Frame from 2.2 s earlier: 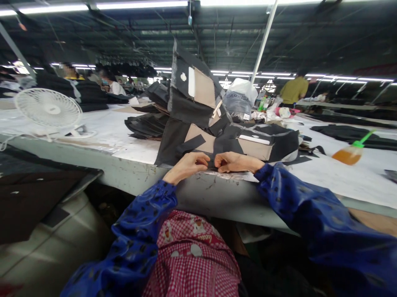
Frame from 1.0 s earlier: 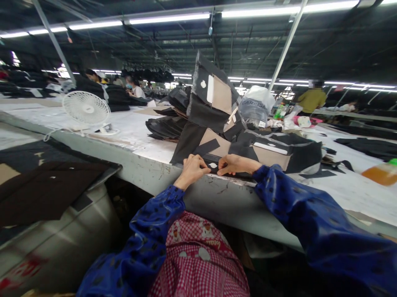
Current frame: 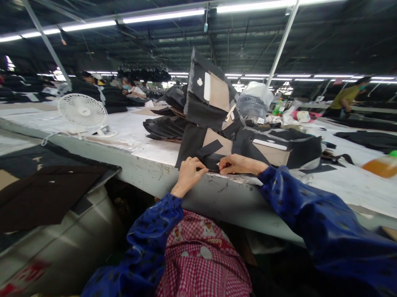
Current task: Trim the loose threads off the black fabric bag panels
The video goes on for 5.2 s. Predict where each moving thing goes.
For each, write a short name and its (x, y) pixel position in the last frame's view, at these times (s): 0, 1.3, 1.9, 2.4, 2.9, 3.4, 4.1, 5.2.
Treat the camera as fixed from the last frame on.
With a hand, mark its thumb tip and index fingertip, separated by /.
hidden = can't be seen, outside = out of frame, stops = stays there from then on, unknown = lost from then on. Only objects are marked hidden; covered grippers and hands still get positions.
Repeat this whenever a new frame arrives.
left hand: (207, 169)/(206, 172) (201, 168)/(201, 170) (198, 169)/(198, 166) (196, 168)/(196, 170) (193, 164)/(194, 164) (194, 164)/(195, 165) (185, 158)/(190, 154) (176, 157)/(180, 154)
right hand: (221, 174)/(223, 174) (208, 171)/(212, 171) (207, 171)/(205, 170) (201, 168)/(200, 165) (203, 165)/(200, 165) (196, 165)/(200, 162) (196, 161)/(197, 165) (189, 164)/(196, 163)

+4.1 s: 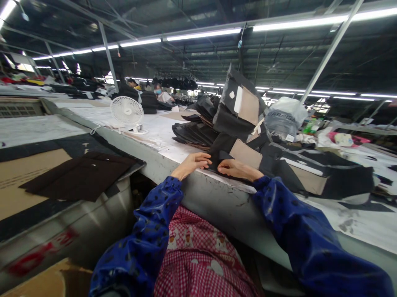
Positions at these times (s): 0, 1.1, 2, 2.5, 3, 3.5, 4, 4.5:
black fabric bag panel with tan pocket and brown reverse: (237, 155) (236, 157) (234, 156) (234, 155) (234, 156) (220, 157) (220, 168) hidden
left hand: (208, 165)/(213, 162) (199, 162)/(203, 160) (205, 169)/(204, 170) (199, 161)/(200, 162) (203, 170)/(204, 166) (204, 155)/(200, 159) (199, 153)/(205, 144) (182, 148)/(184, 142)
right hand: (219, 170)/(219, 173) (211, 172)/(217, 171) (210, 172)/(218, 174) (205, 171)/(218, 171) (201, 172)/(217, 173) (234, 178)/(235, 166) (250, 175)/(243, 173) (254, 168)/(243, 161)

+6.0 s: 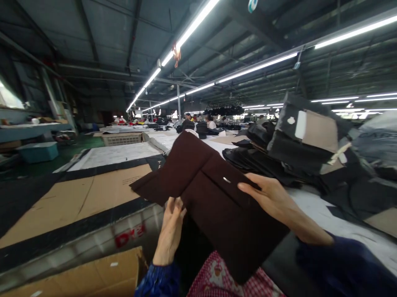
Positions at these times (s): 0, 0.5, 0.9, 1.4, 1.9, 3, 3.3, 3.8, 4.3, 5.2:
black fabric bag panel with tan pocket and brown reverse: (220, 202) (214, 200) (208, 199) (201, 196) stops
black fabric bag panel with tan pocket and white insert: (375, 210) (375, 210) outside hidden (383, 282) hidden hidden hidden hidden hidden
right hand: (234, 183)/(235, 190) (316, 211)/(318, 192) outside outside (388, 230)/(369, 212) (353, 270)/(341, 262) (352, 283)/(346, 272) (386, 270)/(346, 231) outside (308, 291)/(305, 257)

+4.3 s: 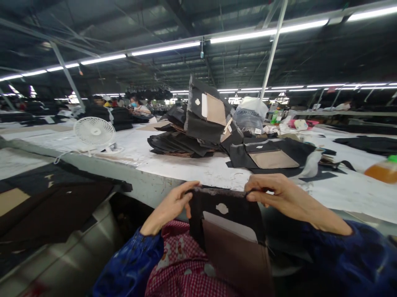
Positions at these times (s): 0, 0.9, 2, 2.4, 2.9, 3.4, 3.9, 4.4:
black fabric bag panel with tan pocket and white insert: (231, 243) (238, 252) (233, 250) (232, 249) (233, 249) (231, 253) (226, 244) (240, 245)
left hand: (194, 193)/(198, 184) (204, 214)/(209, 206) (211, 215)/(214, 208) (210, 209)/(210, 210) (213, 209)/(212, 208) (204, 211)/(207, 203) (207, 210)/(201, 202) (211, 211)/(206, 202)
right hand: (244, 193)/(247, 197) (211, 226)/(210, 203) (219, 217)/(214, 211) (218, 212)/(215, 213) (218, 212)/(217, 214) (214, 209)/(213, 207) (220, 194)/(218, 195) (211, 208)/(210, 208)

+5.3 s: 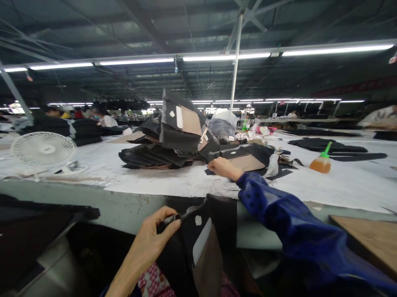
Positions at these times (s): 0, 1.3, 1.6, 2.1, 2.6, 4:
black fabric bag panel with tan pocket and white insert: (205, 252) (191, 255) (192, 255) (193, 253) (187, 259) (183, 259)
black fabric strip: hidden hidden hidden (199, 170) (204, 180) (189, 284)
black fabric strip: (212, 172) (200, 185) (202, 183) (197, 180) stops
left hand: (181, 219)/(178, 225) (173, 220)/(171, 233) (173, 220)/(172, 233) (174, 218)/(172, 233) (169, 221)/(168, 234) (148, 221)/(162, 234)
right hand: (210, 169)/(208, 170) (198, 182)/(193, 180) (198, 183)/(198, 183) (197, 166)/(197, 168) (200, 179)/(197, 171) (193, 288)/(183, 281)

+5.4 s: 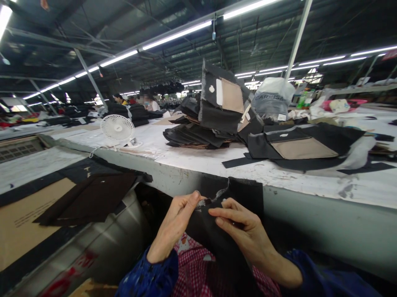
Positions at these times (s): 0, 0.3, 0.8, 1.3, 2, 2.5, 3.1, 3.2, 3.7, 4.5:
black fabric bag panel with tan pocket and white insert: (226, 239) (227, 239) (226, 240) (226, 239) (225, 236) (222, 233) (222, 234) (221, 234) (220, 233) (218, 231)
left hand: (198, 192)/(209, 204) (197, 193)/(206, 201) (210, 202)/(212, 212) (211, 202)/(212, 208) (212, 199)/(212, 194) (211, 199)/(211, 202) (211, 200)/(211, 203) (211, 200)/(211, 203) (211, 201)/(212, 205) (209, 195)/(206, 200)
right hand: (215, 218)/(207, 212) (215, 220)/(209, 215) (214, 217)/(207, 212) (219, 214)/(214, 217) (210, 194)/(205, 188) (219, 190)/(215, 194) (215, 189)/(212, 194) (216, 190)/(213, 193) (216, 194)/(216, 199) (211, 183)/(214, 190)

